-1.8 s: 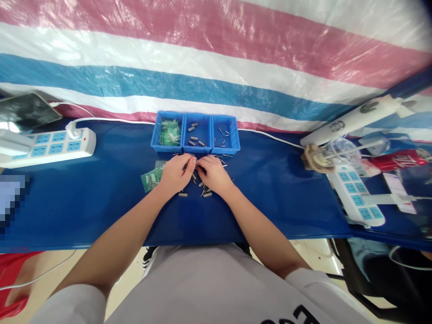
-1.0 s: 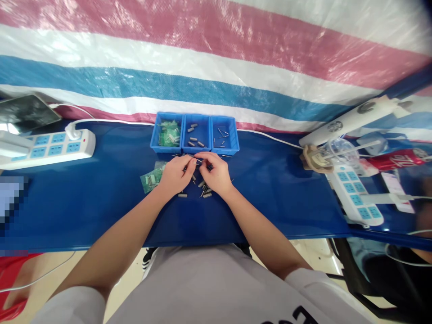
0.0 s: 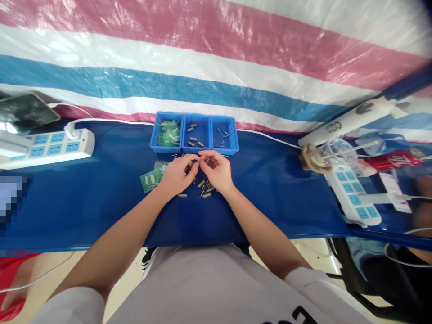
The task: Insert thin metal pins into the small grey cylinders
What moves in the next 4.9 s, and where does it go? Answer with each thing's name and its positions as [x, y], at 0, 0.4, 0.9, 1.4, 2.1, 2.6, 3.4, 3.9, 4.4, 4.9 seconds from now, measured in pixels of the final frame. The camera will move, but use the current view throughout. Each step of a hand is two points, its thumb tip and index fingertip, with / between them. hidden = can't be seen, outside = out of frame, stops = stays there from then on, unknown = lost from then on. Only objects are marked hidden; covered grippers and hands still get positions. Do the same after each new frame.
left hand: [197, 165]/[199, 161] [195, 163]/[198, 159] [193, 161]/[196, 158] [193, 159]/[194, 157] [194, 159]/[194, 154] [193, 158]/[193, 155] [192, 158]/[193, 157] [194, 159]/[195, 155] [193, 159]/[192, 166] [194, 159]/[195, 160]
right hand: [199, 161]/[199, 154] [198, 164]/[194, 161] [200, 164]/[194, 162] [202, 155]/[206, 154] [203, 154]/[206, 154] [202, 154]/[204, 153] [200, 156]/[201, 154] [199, 157]/[200, 155] stops

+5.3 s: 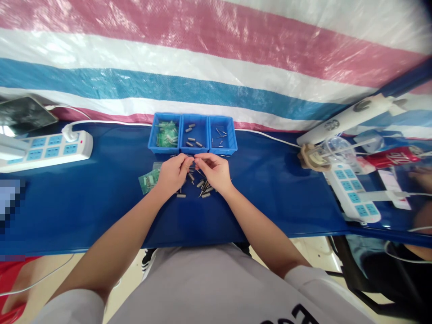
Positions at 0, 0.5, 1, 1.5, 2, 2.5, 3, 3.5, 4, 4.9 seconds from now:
left hand: [192, 159]/[190, 166] [193, 162]/[193, 158] [192, 160]/[192, 159] [192, 160]/[192, 160] [192, 161]/[192, 160] [192, 161]/[193, 161] [194, 162]/[194, 162] stops

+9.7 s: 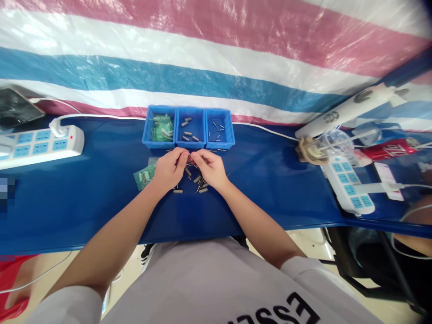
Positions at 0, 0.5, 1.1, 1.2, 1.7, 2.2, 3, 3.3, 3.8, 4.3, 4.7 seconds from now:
right hand: [192, 154]/[191, 161] [190, 156]/[191, 158] [195, 152]/[194, 167] [192, 155]/[191, 157] [193, 153]/[193, 167] [193, 154]/[193, 169] [192, 154]/[194, 167] [188, 159]/[188, 158] stops

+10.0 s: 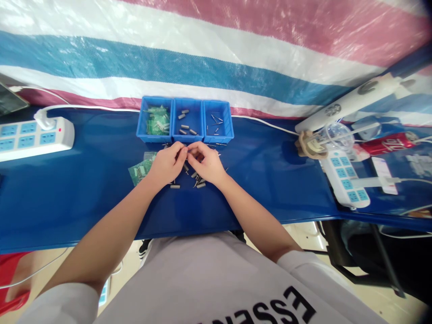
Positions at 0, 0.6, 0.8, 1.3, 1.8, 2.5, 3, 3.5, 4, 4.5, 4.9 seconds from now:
right hand: [188, 155]/[187, 152] [188, 155]/[187, 151] [189, 154]/[186, 151] [194, 147]/[194, 143] [194, 143]/[196, 146] [195, 141]/[193, 155] [194, 142]/[193, 156] [193, 143]/[192, 156] [192, 145]/[192, 154] [187, 149]/[189, 150] [187, 150]/[188, 151]

